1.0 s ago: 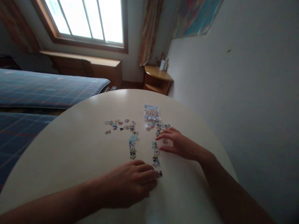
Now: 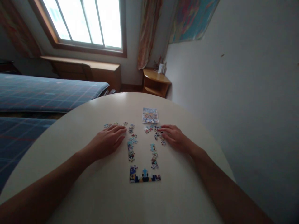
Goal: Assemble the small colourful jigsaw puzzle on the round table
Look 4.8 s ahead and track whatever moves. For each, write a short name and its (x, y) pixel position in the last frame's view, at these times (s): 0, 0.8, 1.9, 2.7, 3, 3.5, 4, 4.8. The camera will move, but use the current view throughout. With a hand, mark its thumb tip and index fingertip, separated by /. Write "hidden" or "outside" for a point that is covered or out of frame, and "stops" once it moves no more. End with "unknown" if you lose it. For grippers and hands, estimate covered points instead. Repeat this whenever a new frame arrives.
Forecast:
left hand: (123, 137)/(127, 131) (120, 136)/(131, 132) (124, 138)/(136, 136) (122, 146)/(133, 147) (122, 145)/(133, 147) (119, 132)/(127, 130) (125, 138)/(132, 136) (124, 138)/(132, 135)
right hand: (163, 134)/(158, 131) (159, 134)/(155, 129) (144, 150)/(139, 139) (146, 160)/(141, 144) (146, 160)/(142, 145) (157, 135)/(153, 127) (153, 140)/(148, 133) (169, 130)/(164, 120)

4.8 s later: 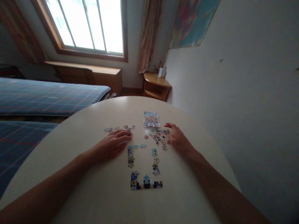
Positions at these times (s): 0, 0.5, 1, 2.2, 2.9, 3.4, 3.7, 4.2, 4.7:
left hand: (125, 143)/(132, 140) (126, 143)/(133, 139) (126, 143)/(132, 140) (130, 150)/(136, 150) stops
right hand: (169, 135)/(165, 124) (164, 135)/(157, 129) (170, 133)/(165, 127) (154, 135)/(153, 133) (143, 145)/(142, 146) (141, 145)/(140, 145) (140, 146)/(137, 146) (141, 150)/(137, 149) (143, 149)/(138, 146)

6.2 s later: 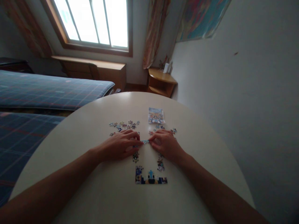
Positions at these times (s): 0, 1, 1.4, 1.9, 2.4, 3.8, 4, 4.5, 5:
left hand: (137, 149)/(143, 145) (134, 143)/(138, 145) (135, 146)/(141, 146) (136, 147)/(140, 147) (136, 147)/(141, 146) (139, 151)/(145, 146) stops
right hand: (151, 142)/(149, 141) (153, 145)/(150, 144) (146, 146)/(146, 140) (146, 144)/(146, 142) (146, 144)/(144, 143) (150, 144)/(151, 142) (149, 145)/(151, 141) (150, 144)/(150, 142) (152, 144)/(152, 143)

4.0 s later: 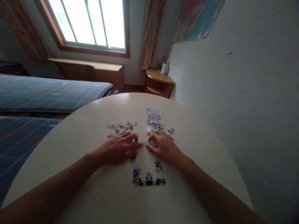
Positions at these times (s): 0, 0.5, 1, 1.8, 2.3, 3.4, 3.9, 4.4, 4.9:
left hand: (136, 151)/(143, 147) (136, 151)/(143, 147) (136, 151)/(143, 146) (130, 140)/(134, 139) (119, 131)/(121, 131) (141, 165)/(154, 148) (140, 170)/(155, 152) (143, 174)/(157, 157) (143, 175)/(150, 164)
right hand: (147, 146)/(149, 142) (147, 145)/(148, 142) (150, 145)/(150, 144) (155, 142)/(150, 142) (160, 142)/(158, 144) (159, 150)/(160, 148) (159, 150)/(160, 148) (158, 150)/(158, 148) (157, 150)/(155, 148)

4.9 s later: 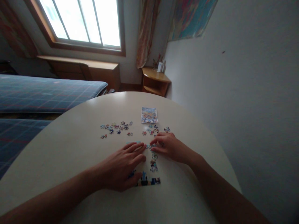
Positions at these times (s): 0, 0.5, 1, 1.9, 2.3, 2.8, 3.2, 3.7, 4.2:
pale blue puzzle piece: (149, 147) (148, 146) (149, 146) (150, 146) (150, 146) (147, 144) (143, 143) stops
left hand: (138, 174)/(145, 163) (137, 173)/(140, 167) (139, 167)/(142, 165) (142, 170)/(150, 153) (141, 170)/(147, 158) (131, 145)/(135, 142) (133, 147)/(138, 146) (135, 146)/(140, 145) (135, 147)/(139, 147)
right hand: (152, 149)/(150, 147) (148, 145)/(150, 145) (152, 149)/(153, 145) (154, 146)/(150, 145) (153, 150)/(150, 151) (151, 149)/(149, 149) (149, 147)/(145, 146) (146, 145)/(144, 141) (143, 145)/(144, 143)

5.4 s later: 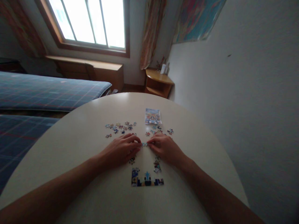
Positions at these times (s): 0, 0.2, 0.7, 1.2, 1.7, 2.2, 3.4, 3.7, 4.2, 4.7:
left hand: (139, 149)/(143, 148) (138, 149)/(143, 148) (139, 153)/(148, 146) (135, 149)/(139, 144) (134, 151)/(140, 146) (135, 152)/(141, 146) (139, 168)/(155, 153) (139, 169)/(156, 153) (145, 167)/(156, 154) (131, 152)/(142, 141)
right hand: (149, 145)/(146, 145) (148, 145)/(144, 146) (149, 148)/(144, 148) (154, 150)/(152, 144) (157, 149)/(154, 147) (161, 160)/(159, 155) (157, 154)/(157, 152) (157, 154)/(157, 154) (158, 156)/(157, 157) (158, 172)/(156, 164)

